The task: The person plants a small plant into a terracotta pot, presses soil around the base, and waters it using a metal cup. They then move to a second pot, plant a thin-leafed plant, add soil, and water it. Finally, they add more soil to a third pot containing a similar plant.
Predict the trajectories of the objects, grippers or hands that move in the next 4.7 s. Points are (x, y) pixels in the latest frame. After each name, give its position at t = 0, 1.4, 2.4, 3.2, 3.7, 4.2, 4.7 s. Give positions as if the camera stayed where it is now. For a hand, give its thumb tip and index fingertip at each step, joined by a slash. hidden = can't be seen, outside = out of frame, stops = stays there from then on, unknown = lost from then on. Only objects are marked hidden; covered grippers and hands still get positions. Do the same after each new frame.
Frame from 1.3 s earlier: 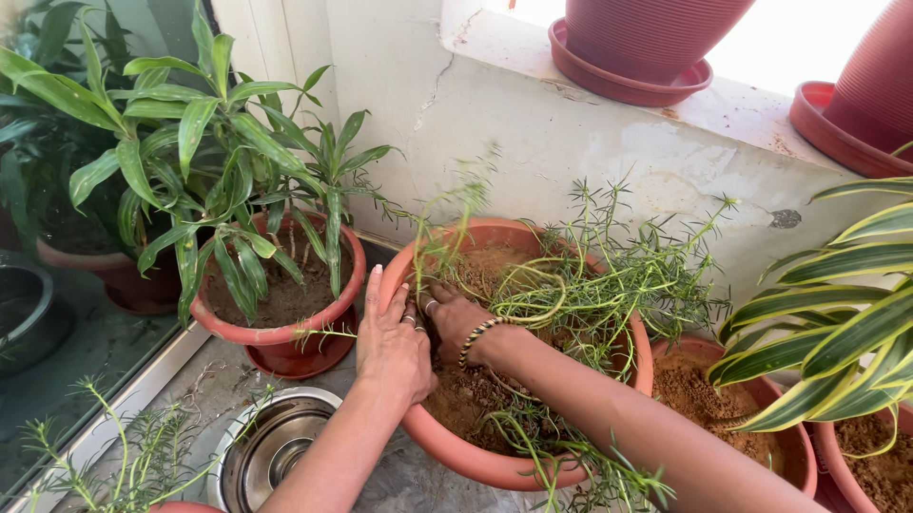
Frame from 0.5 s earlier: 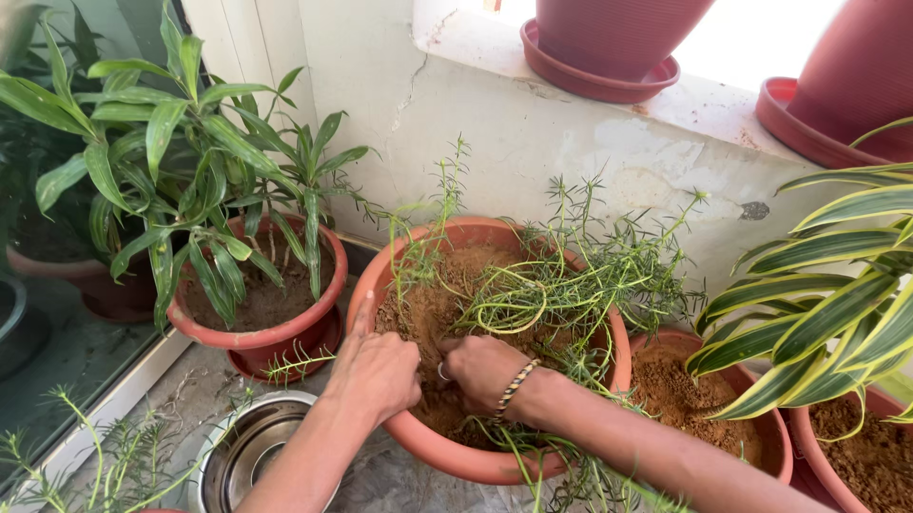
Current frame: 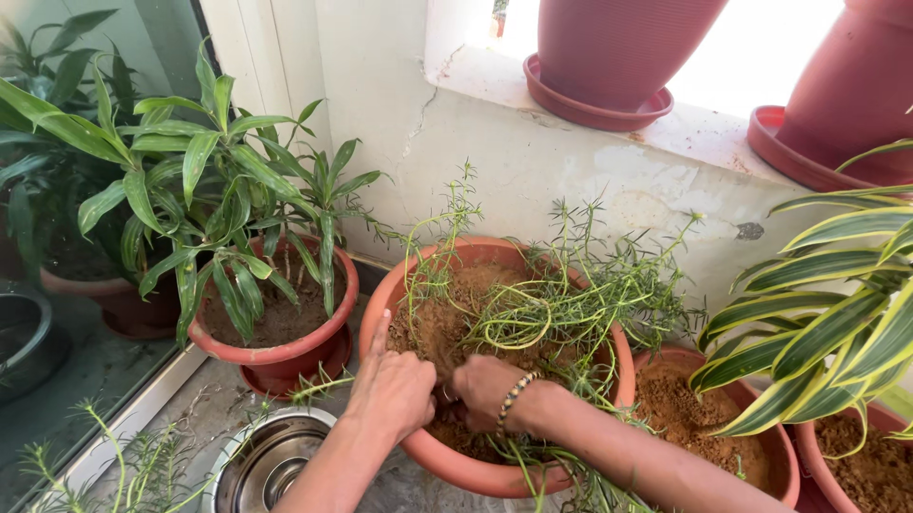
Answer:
upright thin-leafed sprig: (435, 256) (435, 256) (435, 256) (433, 229) (423, 236) (417, 238) (444, 247)
left hand: (416, 398)/(411, 395) (413, 336)/(418, 334) (401, 326)/(414, 317) (423, 311)/(435, 285) (418, 321)/(433, 292) (418, 326)/(434, 289) (502, 371)/(496, 287)
right hand: (476, 412)/(474, 405) (449, 371)/(448, 365) (443, 388)/(444, 364) (487, 301)/(464, 293) (474, 299)/(458, 291) (485, 301)/(476, 309) (582, 370)/(542, 372)

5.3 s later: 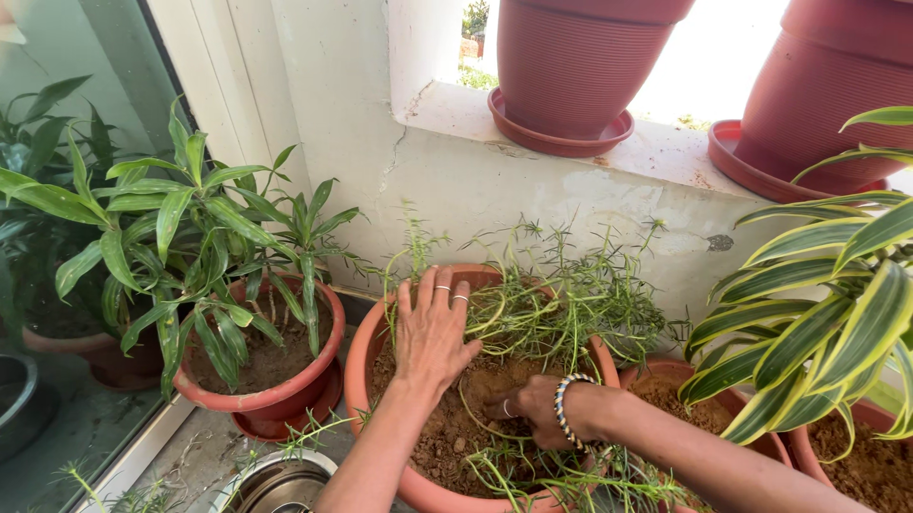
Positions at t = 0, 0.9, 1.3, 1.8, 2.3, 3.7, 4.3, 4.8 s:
tangled thin-leafed plant: (553, 306) (561, 283) (563, 287) (567, 297) (563, 296) (556, 296) stops
upright thin-leafed sprig: (411, 264) (406, 269) (401, 272) (399, 275) (392, 268) stops
left hand: (477, 346)/(459, 282) (490, 343)/(480, 268) (494, 344)/(472, 266) (499, 346)/(467, 270) (497, 346)/(462, 275) (488, 347)/(459, 282) (485, 348)/(463, 287) (483, 352)/(465, 288)
right hand: (550, 428)/(500, 413) (557, 366)/(517, 338) (529, 403)/(492, 356) (545, 418)/(515, 409) (542, 424)/(498, 378) (516, 391)/(490, 366) (508, 412)/(478, 391) (536, 411)/(521, 417)

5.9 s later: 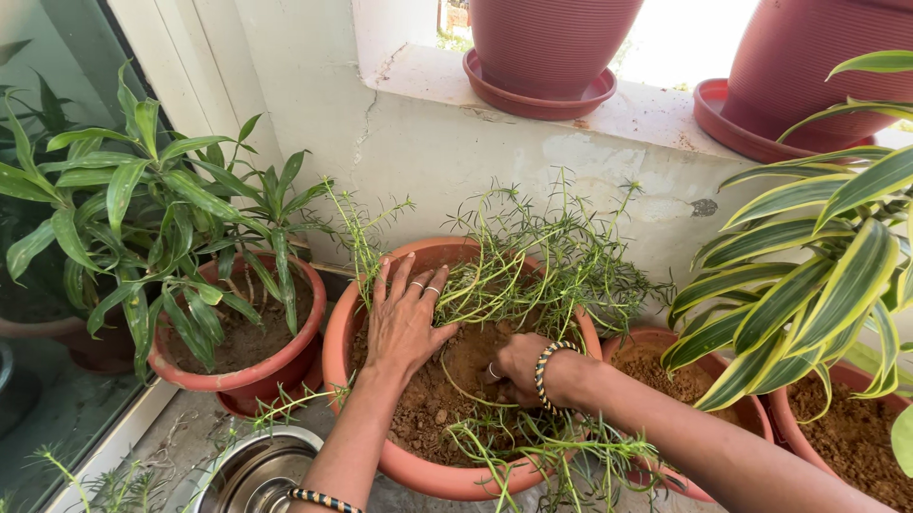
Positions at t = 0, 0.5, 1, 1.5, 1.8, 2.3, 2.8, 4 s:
upright thin-leafed sprig: (358, 245) (367, 251) (383, 242) stops
left hand: (456, 327)/(442, 267) (455, 367)/(437, 309) (480, 361)/(475, 341) (448, 315)/(456, 320) (453, 340)/(469, 311) (459, 341)/(471, 307) (446, 345)/(460, 334) (414, 340)/(448, 326)
right hand: (509, 394)/(494, 385) (506, 355)/(490, 354) (505, 364)/(477, 346) (525, 390)/(518, 387) (515, 384)/(500, 395) (502, 406)/(465, 419) (505, 378)/(480, 365) (435, 408)/(402, 412)

